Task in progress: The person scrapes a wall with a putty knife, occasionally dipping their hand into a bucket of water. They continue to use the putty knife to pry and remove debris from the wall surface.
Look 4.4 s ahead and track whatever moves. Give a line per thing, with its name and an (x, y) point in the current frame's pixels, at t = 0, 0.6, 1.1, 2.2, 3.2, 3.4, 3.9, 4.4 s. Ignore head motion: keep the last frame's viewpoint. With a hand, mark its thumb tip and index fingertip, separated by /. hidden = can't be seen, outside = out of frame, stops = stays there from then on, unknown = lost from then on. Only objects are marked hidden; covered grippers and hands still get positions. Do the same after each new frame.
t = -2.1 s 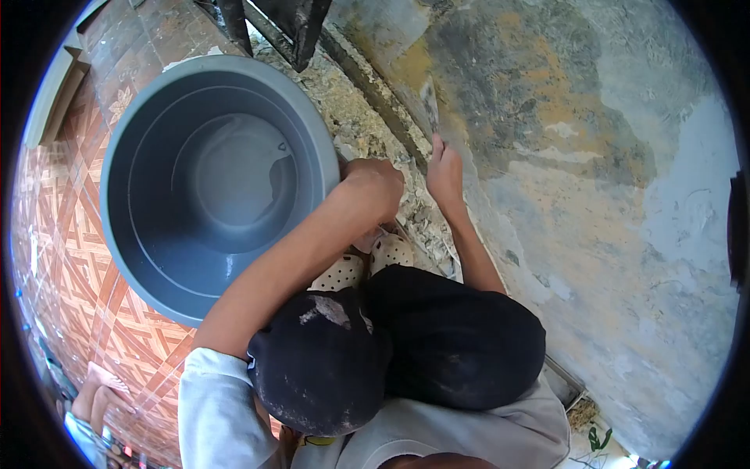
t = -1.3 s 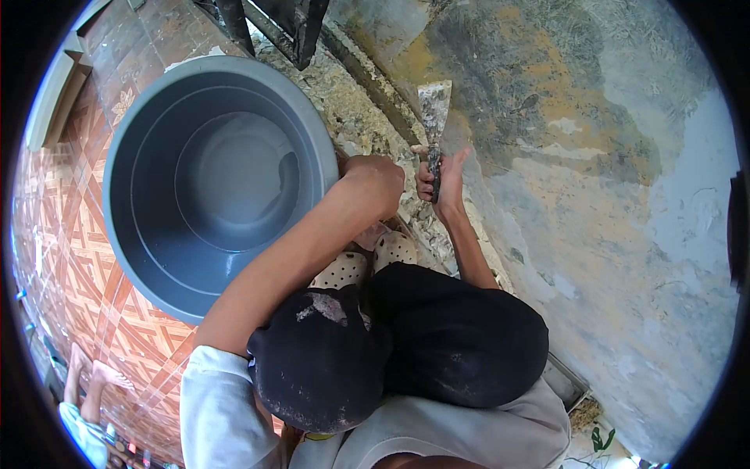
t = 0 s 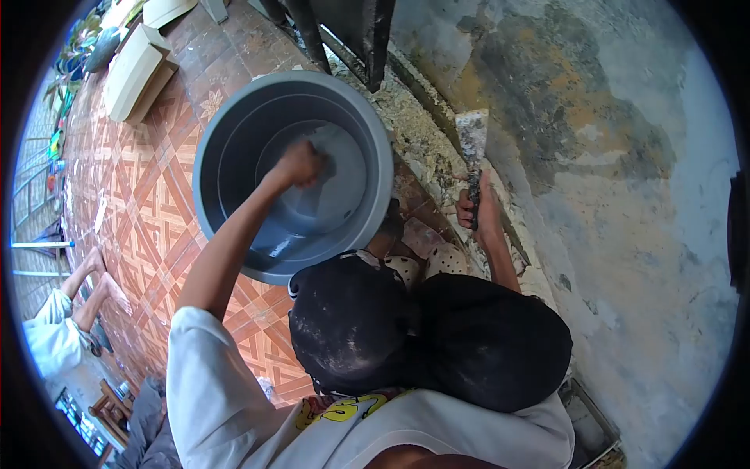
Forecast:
metal putty knife with dark handle: (473, 165) (474, 157) (477, 169) (490, 137) (478, 128) stops
left hand: (324, 155)/(314, 171) (475, 176)/(473, 171) (445, 150)/(450, 148) (436, 167)/(434, 163) (436, 165)/(433, 161) (438, 163)/(435, 158) stops
right hand: (488, 170)/(457, 178) (468, 170)/(462, 187) (462, 181)/(463, 198) (486, 150)/(488, 168) (470, 139)/(470, 160) (472, 137)/(471, 158) (474, 137)/(473, 157) (475, 140)/(468, 162)

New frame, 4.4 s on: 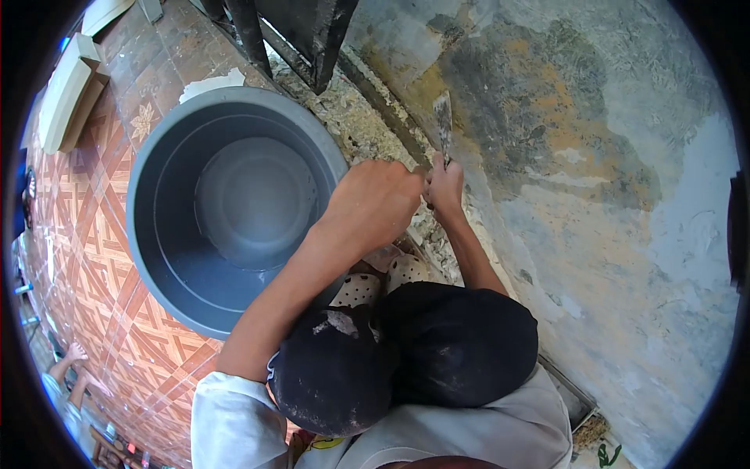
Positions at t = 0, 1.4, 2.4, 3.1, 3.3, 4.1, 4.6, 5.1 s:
metal putty knife with dark handle: (444, 137) (434, 159) (461, 82) (439, 94) (447, 95) (451, 208) (504, 184) (484, 215)
left hand: (409, 191)/(403, 185) (405, 195)/(400, 188) (394, 205)/(398, 195) (395, 203)/(399, 191) (397, 199)/(400, 189) (403, 194)/(401, 184) stops
right hand: (437, 150)/(428, 173) (425, 163)/(429, 167) (502, 44)/(488, 71) (453, 94)/(450, 97) (457, 84)/(454, 78) (439, 202)/(443, 204) (506, 179)/(500, 195) (475, 196)/(475, 203)

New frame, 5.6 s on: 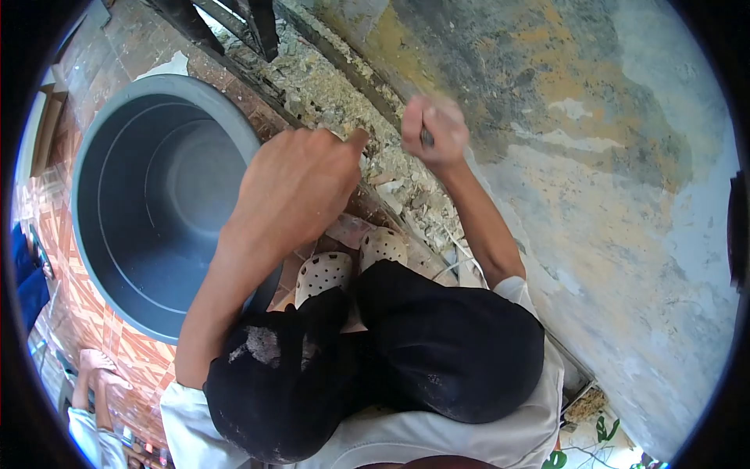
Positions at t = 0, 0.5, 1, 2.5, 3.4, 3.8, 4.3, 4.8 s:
metal putty knife with dark handle: (423, 131) (414, 117) (403, 132) (402, 108) (420, 205) (485, 161) (436, 132) (421, 116)
left hand: (349, 161)/(343, 151) (343, 164)/(339, 152) (340, 168)/(339, 149) (339, 168)/(336, 154) (462, 152)/(466, 179) (506, 176)/(491, 188) (394, 216)/(393, 192) (362, 229)/(369, 191)
right hand: (415, 119)/(418, 107) (412, 94)/(407, 106) (373, 106)/(384, 114) (388, 98)/(397, 99) (395, 257)/(416, 250) (466, 198)/(459, 195) (432, 131)/(440, 119) (421, 132)/(424, 138)

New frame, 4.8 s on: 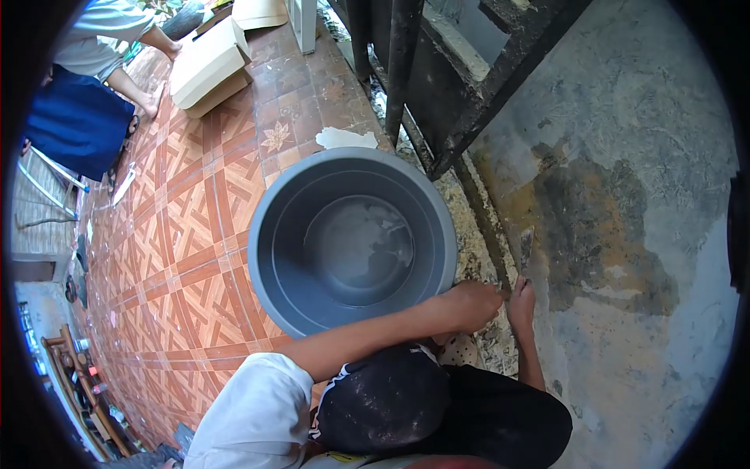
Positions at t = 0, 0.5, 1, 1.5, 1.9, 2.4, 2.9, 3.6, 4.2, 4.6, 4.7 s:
metal putty knife with dark handle: (524, 265) (519, 257) (516, 262) (512, 253) (516, 265) (509, 247) (507, 254) (504, 251) (504, 254) (503, 247) (500, 229)
left hand: (479, 321)/(491, 300) (488, 317)/(488, 304) (489, 316)/(486, 305) (490, 317)/(489, 305) (489, 315)/(488, 302) (489, 318)/(486, 305) (489, 316)/(487, 300) (490, 317)/(487, 304) (496, 310)/(491, 297) stops
right hand: (521, 276)/(520, 282) (517, 270)/(518, 275) (509, 270)/(511, 279) (509, 262)/(510, 270) (510, 270)/(512, 277) (507, 261)/(509, 268) (499, 260)/(501, 270) (500, 260)/(499, 266) (498, 258)/(496, 265) (498, 250)/(496, 259) (496, 246)/(496, 254)

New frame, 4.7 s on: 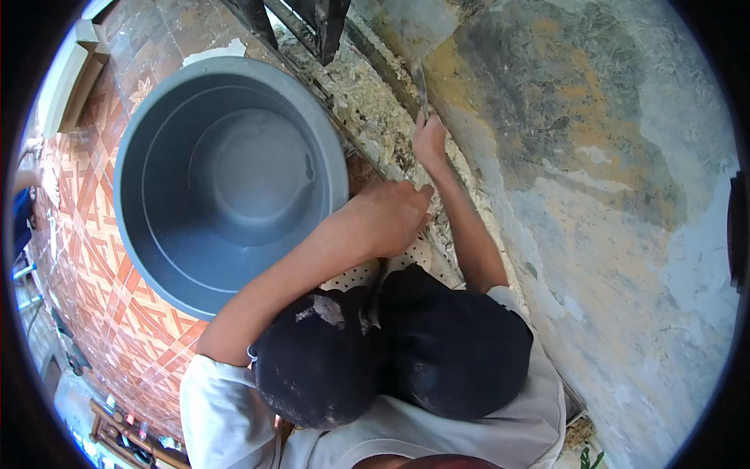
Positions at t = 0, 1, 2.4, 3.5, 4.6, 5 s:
metal putty knife with dark handle: (423, 101) (435, 119) (439, 128) (443, 128) (434, 120) (444, 145)
left hand: (430, 220)/(425, 200) (429, 215)/(423, 199) (429, 215)/(423, 192) (425, 209)/(422, 187) (436, 211)/(438, 188) (435, 212)/(433, 193)
right hand: (422, 121)/(426, 131) (426, 126)/(425, 138) (437, 140)/(440, 145) (436, 137)/(435, 143) (427, 132)/(425, 143) (434, 148)/(434, 156)

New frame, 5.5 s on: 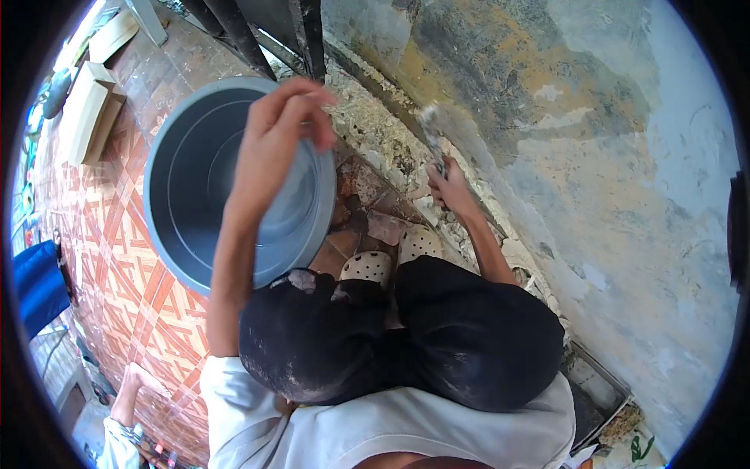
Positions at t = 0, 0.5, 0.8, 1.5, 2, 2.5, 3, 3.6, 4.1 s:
metal putty knife with dark handle: (436, 150) (439, 184) (445, 190) (455, 178) (432, 131) (433, 138) (429, 129) (422, 125) (439, 142)
left hand: (314, 100)/(335, 108) (284, 179)/(272, 197) (451, 87)/(436, 95) (412, 91)/(419, 90) (377, 163)/(378, 162) stops
right hand: (429, 167)/(435, 163) (435, 195)/(433, 192) (441, 199)/(439, 197) (452, 194)/(451, 193) (436, 138)/(426, 158) (431, 146)/(428, 163) (432, 138)/(430, 155) (424, 130)/(420, 154) (435, 152)/(431, 170)

